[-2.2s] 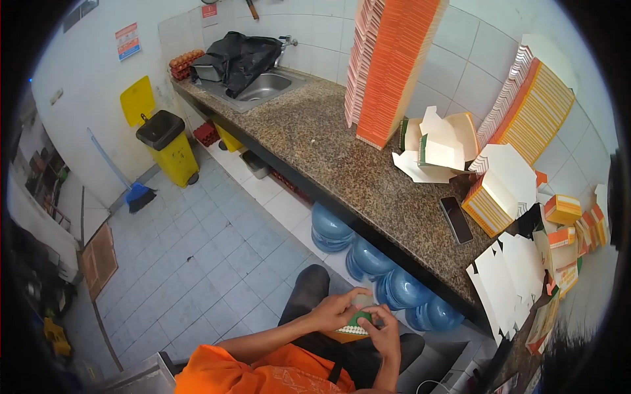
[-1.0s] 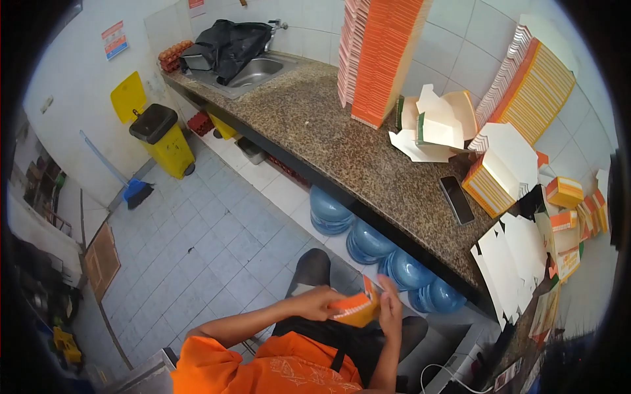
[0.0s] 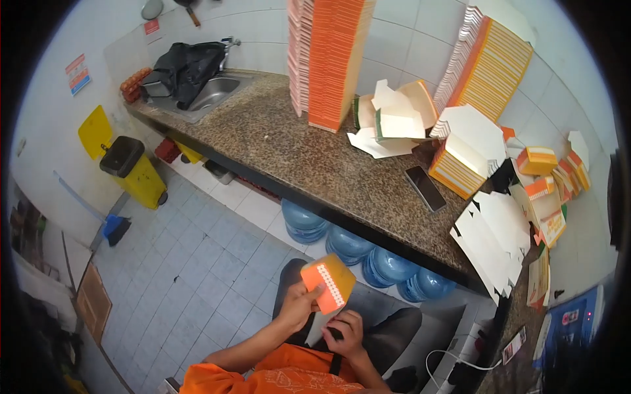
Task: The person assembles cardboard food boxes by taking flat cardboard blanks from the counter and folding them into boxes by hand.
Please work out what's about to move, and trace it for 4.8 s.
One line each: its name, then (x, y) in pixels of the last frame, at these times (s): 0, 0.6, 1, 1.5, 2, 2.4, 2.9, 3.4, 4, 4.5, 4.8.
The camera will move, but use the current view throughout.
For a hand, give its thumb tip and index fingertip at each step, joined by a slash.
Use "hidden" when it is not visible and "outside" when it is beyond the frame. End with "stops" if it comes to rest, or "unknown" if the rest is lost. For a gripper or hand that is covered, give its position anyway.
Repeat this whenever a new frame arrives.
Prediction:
orange, yellow and green cardboard food box: (328, 284) (332, 264) (336, 318) (342, 247) (412, 73) stops
orange, yellow and green cardboard food box: (491, 237) (491, 237) (491, 237) (491, 237) (498, 236) (435, 254) (345, 273) (331, 276) (300, 280) (341, 313) (343, 305)
left hand: (324, 286)/(332, 287) (346, 287)/(352, 299) (312, 309)/(328, 294) (291, 256)/(325, 250) (319, 291)/(325, 286) (332, 267)/(354, 267) (327, 296)/(312, 269) (327, 273)/(331, 271) (340, 282)/(343, 279) (329, 298)/(335, 285) (341, 288)/(345, 271)
right hand: (330, 321)/(335, 317) (349, 293)/(359, 295) (360, 304)/(365, 293) (403, 243)/(402, 240) (471, 262)/(477, 243) (404, 315)/(403, 302) (345, 310)/(348, 299) (341, 299)/(343, 283) (350, 293)/(356, 271) (342, 310)/(342, 301) (333, 318)/(346, 292)

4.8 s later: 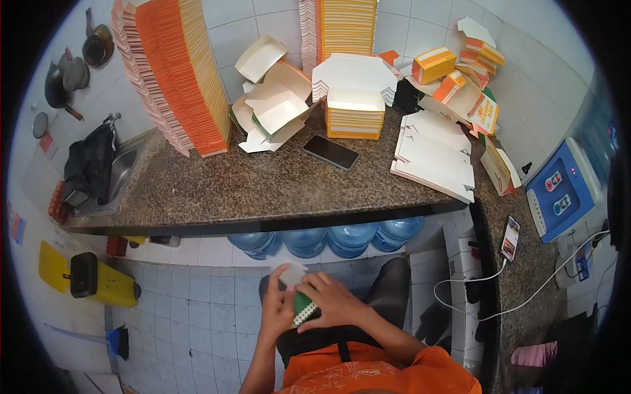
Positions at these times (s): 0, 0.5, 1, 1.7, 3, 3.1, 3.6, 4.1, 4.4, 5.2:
orange, yellow and green cardboard food box: (303, 302) (308, 286) (321, 319) (283, 283) (284, 291) (281, 270) (287, 103) stops
orange, yellow and green cardboard food box: (435, 155) (435, 155) (435, 155) (435, 155) (435, 155) (435, 155) (433, 150) (434, 145) (399, 184) (305, 272)
left hand: (294, 288)/(290, 271) (292, 306)/(293, 301) (307, 316)/(313, 315) (278, 288)/(285, 285) (250, 302)/(263, 276) (242, 286)/(261, 270) (284, 303)/(289, 296) unknown
right hand: (302, 318)/(299, 290) (339, 268)/(340, 257) (316, 321)/(305, 311) (298, 314)/(296, 305) (315, 281)/(313, 274) (313, 252)/(314, 242) (405, 179)/(410, 160) (447, 149)/(448, 145) (397, 241)/(398, 237) (305, 314)/(298, 294)

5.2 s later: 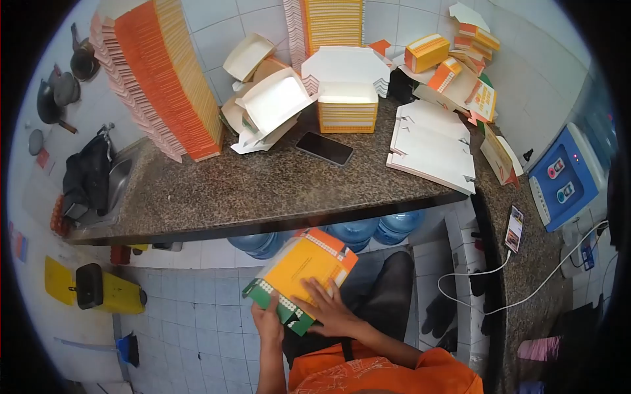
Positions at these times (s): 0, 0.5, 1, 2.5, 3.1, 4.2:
orange, yellow and green cardboard food box: (301, 276) (249, 303) (280, 280) (297, 317) (288, 292) (262, 282)
left hand: (278, 292)/(276, 285) (283, 287)/(287, 281) (294, 290)/(301, 289) (308, 316)/(313, 314) (285, 295)/(290, 290) (263, 287)/(275, 281)
right hand: (305, 316)/(297, 296) (305, 293)/(295, 276) (322, 286)/(312, 271) (313, 305)/(304, 298) (306, 316)/(305, 308) (286, 301)/(285, 291)

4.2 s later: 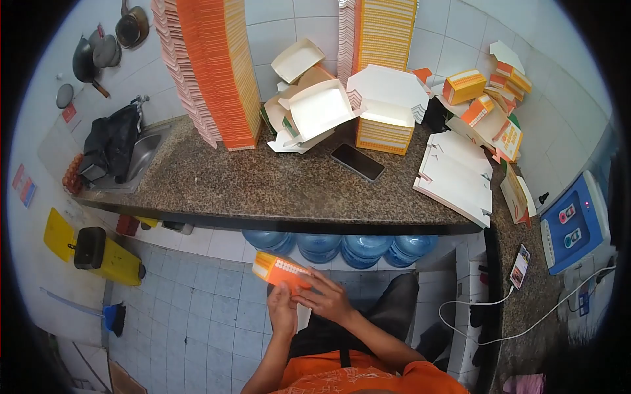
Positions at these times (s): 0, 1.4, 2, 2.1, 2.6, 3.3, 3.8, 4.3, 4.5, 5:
orange, yellow and green cardboard food box: (283, 276) (274, 278) (273, 270) (269, 270) (323, 313) (308, 258) (291, 54) stops
left hand: (280, 282)/(292, 278) (285, 290)/(299, 290) (277, 287)/(295, 281) (282, 287)/(297, 282) (254, 308)/(266, 281) (260, 287)/(281, 273) (294, 306)/(298, 296) (319, 297)/(324, 290) (319, 303)/(323, 297) (319, 305)/(324, 299)
right hand: (299, 300)/(300, 290) (304, 300)/(303, 294) (303, 299)/(300, 295) (301, 296)/(299, 291) (321, 293)/(330, 274) (340, 235)/(342, 226) (419, 191)/(419, 167) (458, 196)/(453, 187) (464, 181)/(464, 178) (463, 166)/(474, 175)

